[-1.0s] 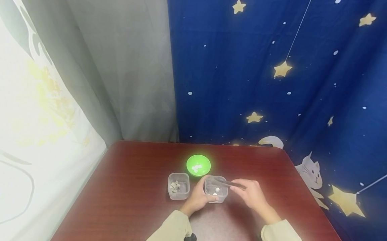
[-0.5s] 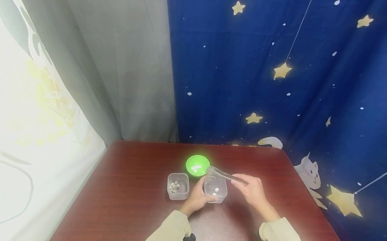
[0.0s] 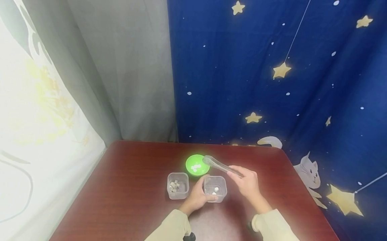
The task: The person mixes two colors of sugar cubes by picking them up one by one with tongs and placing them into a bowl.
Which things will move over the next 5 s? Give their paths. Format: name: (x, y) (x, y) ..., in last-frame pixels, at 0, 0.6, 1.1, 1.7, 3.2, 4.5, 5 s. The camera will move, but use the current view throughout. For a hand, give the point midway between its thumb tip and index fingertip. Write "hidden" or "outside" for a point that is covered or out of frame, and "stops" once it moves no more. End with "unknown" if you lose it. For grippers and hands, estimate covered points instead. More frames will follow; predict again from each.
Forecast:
metal tongs: (223, 167) (221, 163) (222, 166) (228, 171) (230, 182) (228, 183) (229, 178)
right hand: (226, 170) (223, 167) (224, 170) (230, 175) (233, 182) (228, 181) (230, 177)

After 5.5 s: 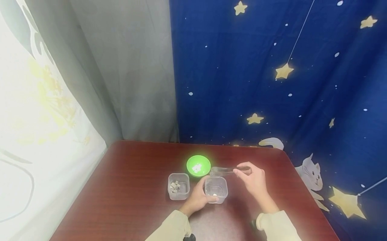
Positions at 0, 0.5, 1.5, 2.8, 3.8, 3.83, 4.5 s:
metal tongs: (230, 171) (227, 163) (222, 158) (229, 172) (226, 184) stops
white sugar cube: (213, 173) (209, 162) hidden hidden hidden hidden hidden
right hand: (233, 169) (230, 163) (225, 158) (232, 171) (226, 182) stops

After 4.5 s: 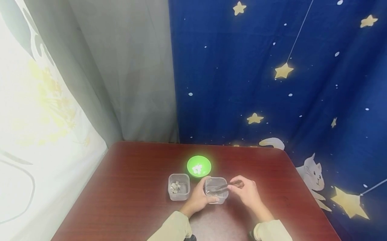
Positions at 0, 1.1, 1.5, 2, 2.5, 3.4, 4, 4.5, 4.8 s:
metal tongs: (226, 188) (230, 175) (229, 167) (226, 163) (226, 163) (229, 177) (229, 186) (226, 189) (225, 189)
white sugar cube: hidden (210, 176) (209, 165) (207, 160) hidden hidden hidden hidden hidden
right hand: (226, 186) (233, 173) (233, 166) (230, 162) (230, 163) (232, 177) (230, 184) (226, 187) (226, 187)

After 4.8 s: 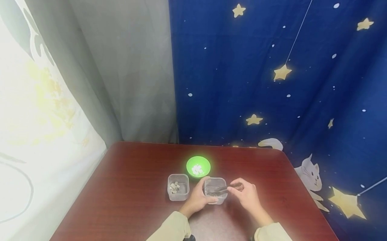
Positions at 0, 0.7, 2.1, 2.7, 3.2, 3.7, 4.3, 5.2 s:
metal tongs: (226, 189) (226, 189) (227, 170) (223, 164) (222, 163) (224, 168) (227, 177) (227, 184)
white sugar cube: hidden hidden (208, 169) (205, 161) hidden hidden hidden hidden
right hand: (226, 188) (227, 187) (230, 170) (227, 164) (226, 162) (228, 168) (230, 175) (229, 181)

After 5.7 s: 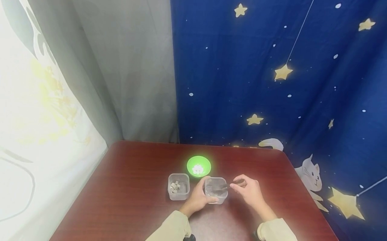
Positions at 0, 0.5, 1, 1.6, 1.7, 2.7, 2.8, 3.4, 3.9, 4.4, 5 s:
metal tongs: (227, 187) (227, 187) (228, 184) (230, 179) (230, 178) (228, 166) (227, 165) (225, 162) (226, 165) (226, 170) (227, 176)
white sugar cube: hidden hidden hidden (213, 182) (213, 179) (210, 165) (209, 164) hidden hidden hidden hidden
right hand: (229, 185) (228, 185) (230, 183) (232, 178) (233, 177) (231, 165) (231, 164) (229, 162) (229, 164) (229, 169) (231, 175)

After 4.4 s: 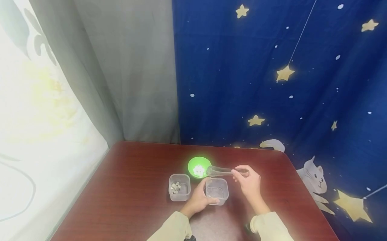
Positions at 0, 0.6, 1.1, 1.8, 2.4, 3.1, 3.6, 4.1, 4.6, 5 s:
metal tongs: (227, 172) (229, 178) (229, 185) (231, 188) (229, 188) (228, 189) (231, 184) (228, 188) (227, 188) (230, 184)
right hand: (231, 171) (232, 177) (232, 182) (232, 185) (230, 185) (229, 187) (232, 183) (229, 184) (228, 186) (232, 182)

